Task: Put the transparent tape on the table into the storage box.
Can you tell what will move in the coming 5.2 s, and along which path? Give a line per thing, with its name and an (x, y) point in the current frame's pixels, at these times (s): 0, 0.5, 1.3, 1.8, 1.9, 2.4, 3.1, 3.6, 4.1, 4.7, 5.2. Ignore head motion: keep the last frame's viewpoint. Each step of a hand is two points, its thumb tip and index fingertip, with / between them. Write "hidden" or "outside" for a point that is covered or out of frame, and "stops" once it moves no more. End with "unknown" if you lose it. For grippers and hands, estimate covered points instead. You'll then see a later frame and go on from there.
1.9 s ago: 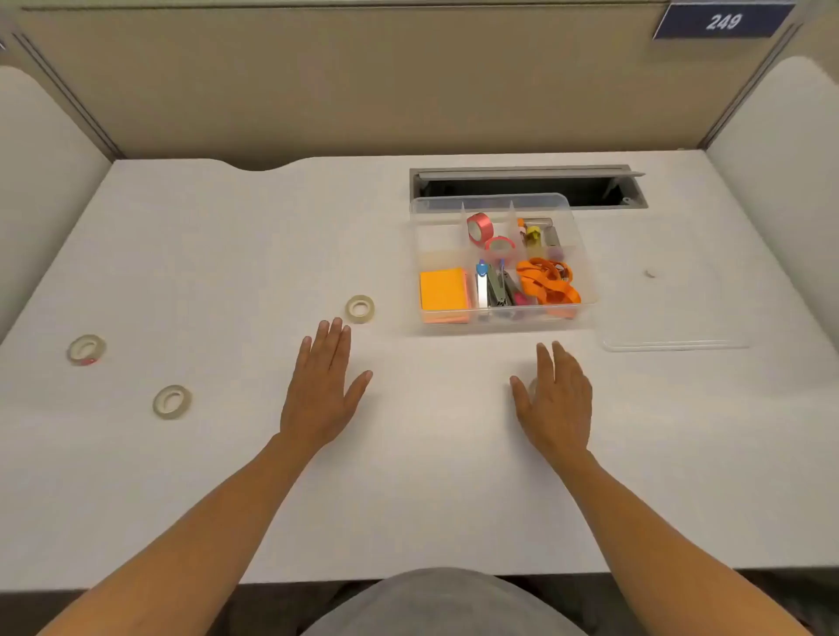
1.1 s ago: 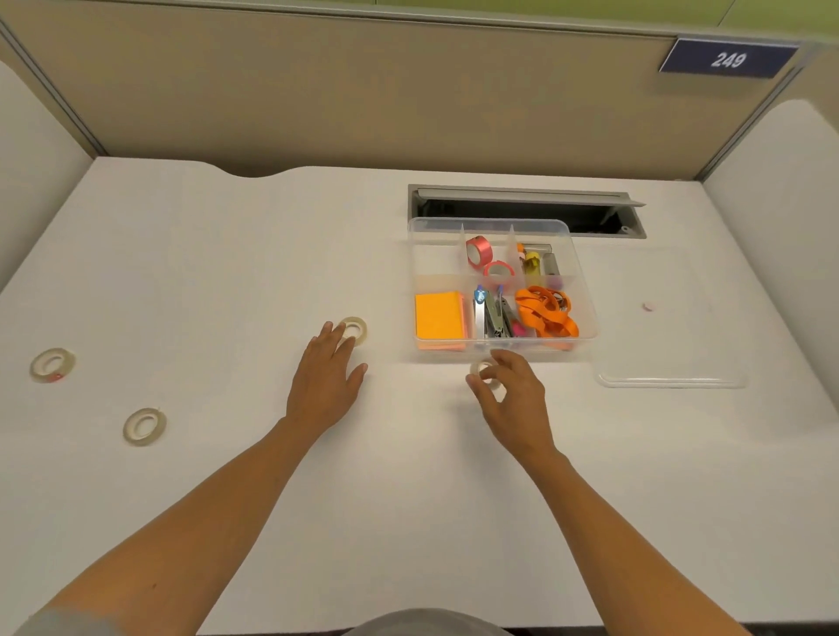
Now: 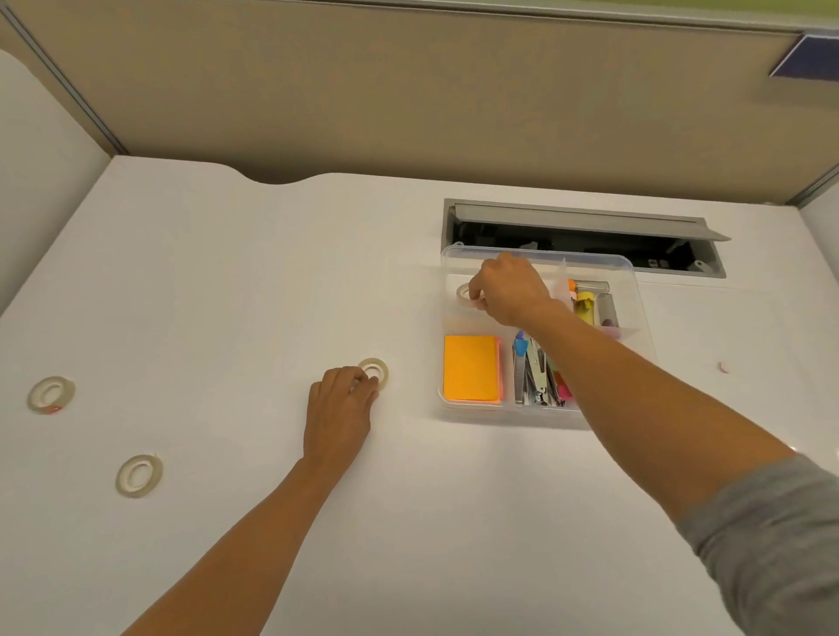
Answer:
transparent tape roll: (468, 292) (467, 313) (471, 314) (471, 314) (471, 314) hidden hidden hidden hidden hidden hidden
transparent tape roll: (372, 372) (373, 373) (427, 325) (473, 293) (475, 300) (476, 310) stops
transparent tape roll: (139, 475) (139, 475) (139, 475) (139, 475) (139, 475) (139, 475) (139, 475) (139, 475) (139, 475) (139, 475) (157, 459)
left hand: (365, 399)/(368, 392) (366, 401)/(371, 389) (416, 348)/(420, 335) (465, 304)/(468, 286) (468, 306)/(469, 289) (469, 309)/(470, 305) (476, 309)/(473, 295) (474, 310)/(471, 297) (476, 302)/(478, 278) (338, 374)/(337, 358) (165, 471)/(129, 449)
right hand: (478, 299)/(476, 290) (477, 308)/(464, 305) (565, 476)/(563, 466) (553, 473)/(560, 441) (554, 472)/(560, 441) (551, 473)/(558, 442) (550, 473)/(558, 441) (550, 474)/(559, 443) (551, 472)/(558, 441) (554, 477)/(561, 443) (517, 488)/(532, 454)

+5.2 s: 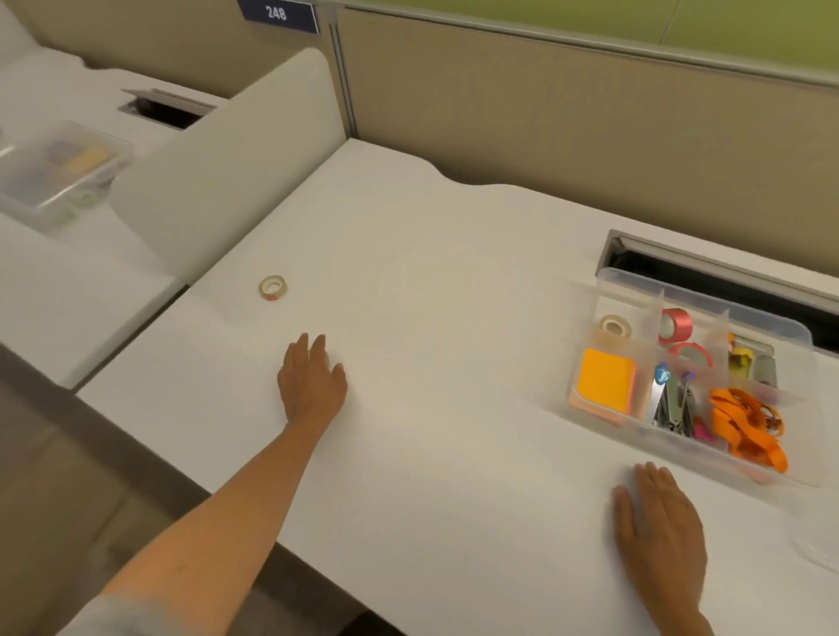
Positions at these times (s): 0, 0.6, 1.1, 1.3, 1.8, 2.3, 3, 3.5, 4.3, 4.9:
transparent tape roll: (342, 354) (350, 346) (506, 318) (571, 305) (628, 292) (621, 306) (613, 308) stops
transparent tape roll with red mark: (273, 287) (273, 287) (273, 287) (273, 287) (273, 287) (273, 287) (273, 287) (273, 287) (307, 294) (482, 290)
left hand: (336, 366)/(318, 340) (361, 355)/(353, 341) (509, 336)/(504, 321) (574, 320)/(565, 311) (626, 296)/(622, 285) (617, 308)/(616, 297) (517, 299)/(523, 292) (340, 302)/(325, 288) (300, 305)/(301, 294) (482, 302)/(485, 293)
right hand: (626, 496)/(646, 478) (526, 445)/(550, 422) (528, 443)/(560, 420) (531, 441)/(565, 419) (541, 439)/(572, 416) (530, 441)/(565, 417) stops

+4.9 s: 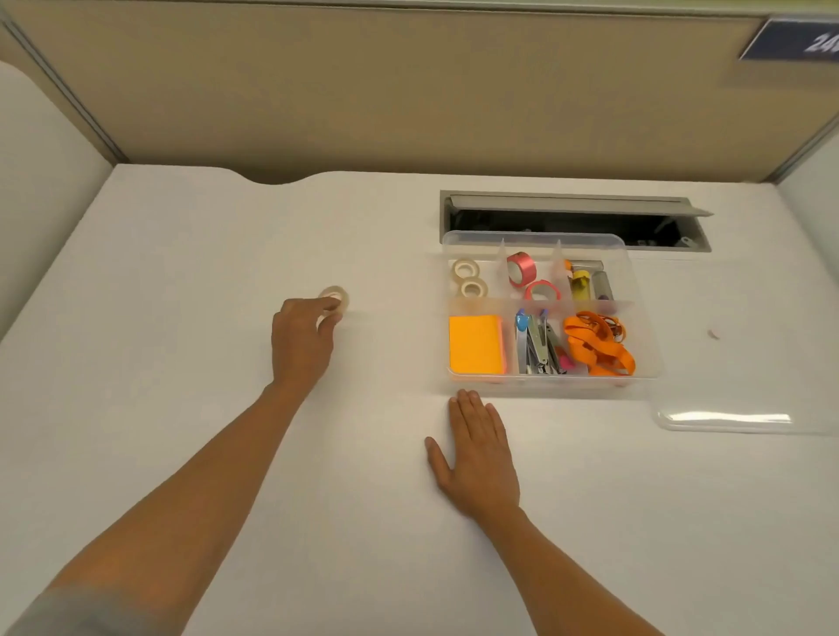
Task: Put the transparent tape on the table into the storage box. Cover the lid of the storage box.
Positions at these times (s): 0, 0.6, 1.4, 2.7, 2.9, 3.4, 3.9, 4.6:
transparent tape roll with red mark: (333, 300) (470, 262) hidden hidden (472, 264) stops
left hand: (333, 316)/(334, 305) (477, 258)/(475, 250) (489, 262)/(472, 254) (500, 259)/(480, 239) (472, 242)/(461, 238) (445, 327)/(433, 319) (441, 354)/(447, 354) (450, 365)/(446, 356)
right hand: (432, 439)/(455, 400) (432, 437)/(454, 398) (433, 436)/(453, 400) (433, 437)/(454, 400) (433, 438)/(455, 400) (434, 437)/(455, 398) (595, 445)/(600, 433) (689, 429)/(698, 440)

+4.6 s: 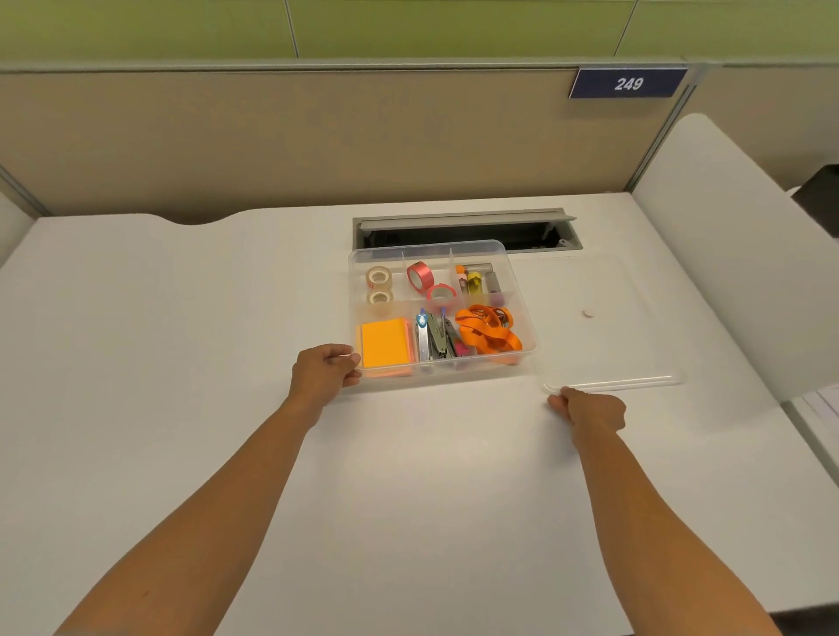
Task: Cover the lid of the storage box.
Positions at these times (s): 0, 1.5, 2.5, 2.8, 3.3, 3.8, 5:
clear plastic storage box lid: (591, 319) (416, 326) (439, 314) stops
left hand: (355, 360)/(352, 353) (265, 279)/(300, 298) (347, 345)/(344, 339) (350, 342)/(347, 339) (357, 337)/(348, 329) (359, 268)/(346, 253) (347, 316)/(347, 328)
right hand: (564, 389)/(571, 397) (550, 312)/(539, 297) (527, 323)/(537, 306) (521, 305)/(529, 294) (524, 307)/(523, 297) (504, 259)/(504, 245) (529, 299)/(524, 305)

